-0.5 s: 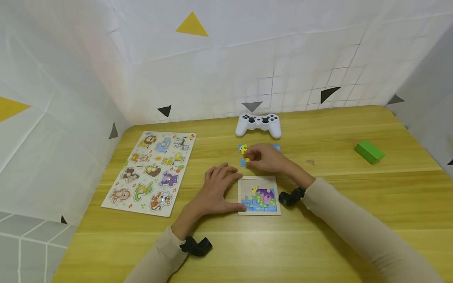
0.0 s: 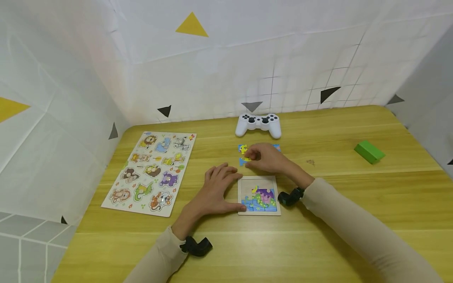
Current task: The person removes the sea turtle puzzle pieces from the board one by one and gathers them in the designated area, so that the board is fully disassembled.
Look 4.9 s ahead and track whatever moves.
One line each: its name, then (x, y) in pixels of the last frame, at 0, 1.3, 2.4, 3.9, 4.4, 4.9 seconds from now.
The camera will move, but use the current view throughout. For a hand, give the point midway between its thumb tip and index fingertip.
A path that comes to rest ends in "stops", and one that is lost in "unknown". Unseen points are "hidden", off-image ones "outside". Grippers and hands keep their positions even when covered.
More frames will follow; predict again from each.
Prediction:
right hand: (250, 162) (263, 176) (263, 193) stops

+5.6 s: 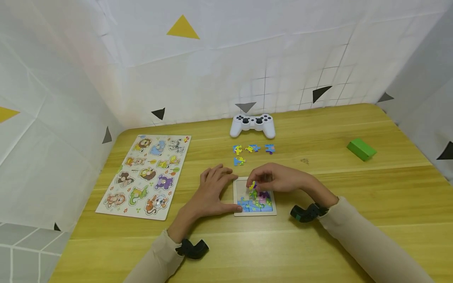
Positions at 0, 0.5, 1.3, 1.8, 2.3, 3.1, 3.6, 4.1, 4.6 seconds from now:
green, yellow and purple puzzle piece: (254, 190) (257, 173) (255, 162) stops
right hand: (257, 188) (261, 171) (258, 158) (256, 165) (255, 164) (255, 163) (256, 161) (261, 167) (266, 191)

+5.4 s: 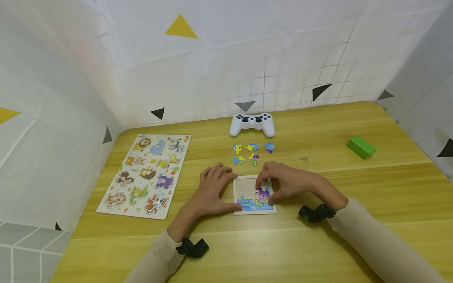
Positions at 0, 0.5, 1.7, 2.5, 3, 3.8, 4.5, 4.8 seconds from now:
purple and blue puzzle piece: (263, 192) (263, 191) (263, 191) (266, 177) (271, 168) (271, 161) stops
right hand: (267, 197) (267, 197) (267, 194) (270, 179) (274, 169) (275, 162) (273, 160) (274, 158)

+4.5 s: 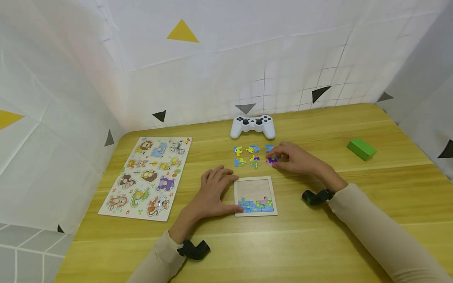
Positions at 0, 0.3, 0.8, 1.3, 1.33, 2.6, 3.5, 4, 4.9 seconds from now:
right hand: (274, 162) (274, 160) (272, 164) (260, 185) (259, 187) (252, 206) stops

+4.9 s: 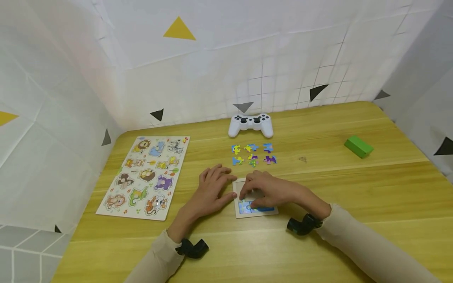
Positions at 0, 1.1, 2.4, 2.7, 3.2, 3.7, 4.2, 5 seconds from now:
blue corner puzzle piece: (245, 207) (244, 205) (244, 173) (243, 173) (241, 173) stops
left hand: (241, 186) (241, 188) (244, 195) stops
right hand: (250, 204) (249, 204) (246, 171) (245, 175) (244, 175) (241, 176) (240, 176) (253, 194)

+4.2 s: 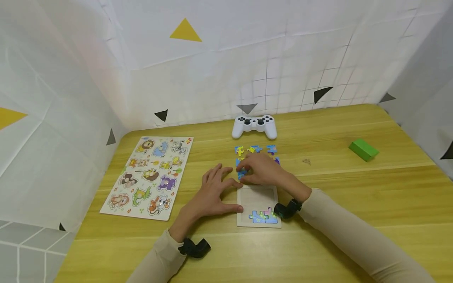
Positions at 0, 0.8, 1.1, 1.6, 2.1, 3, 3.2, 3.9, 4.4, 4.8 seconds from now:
blue and green puzzle piece: (258, 217) (258, 217) (258, 217) (258, 217) (258, 217) (258, 216) (258, 217) (253, 204) (258, 188) (260, 180)
right hand: (243, 178) (257, 196) (260, 215) (263, 220) (263, 220) (264, 218) (263, 219) (255, 203) (261, 188) (265, 179)

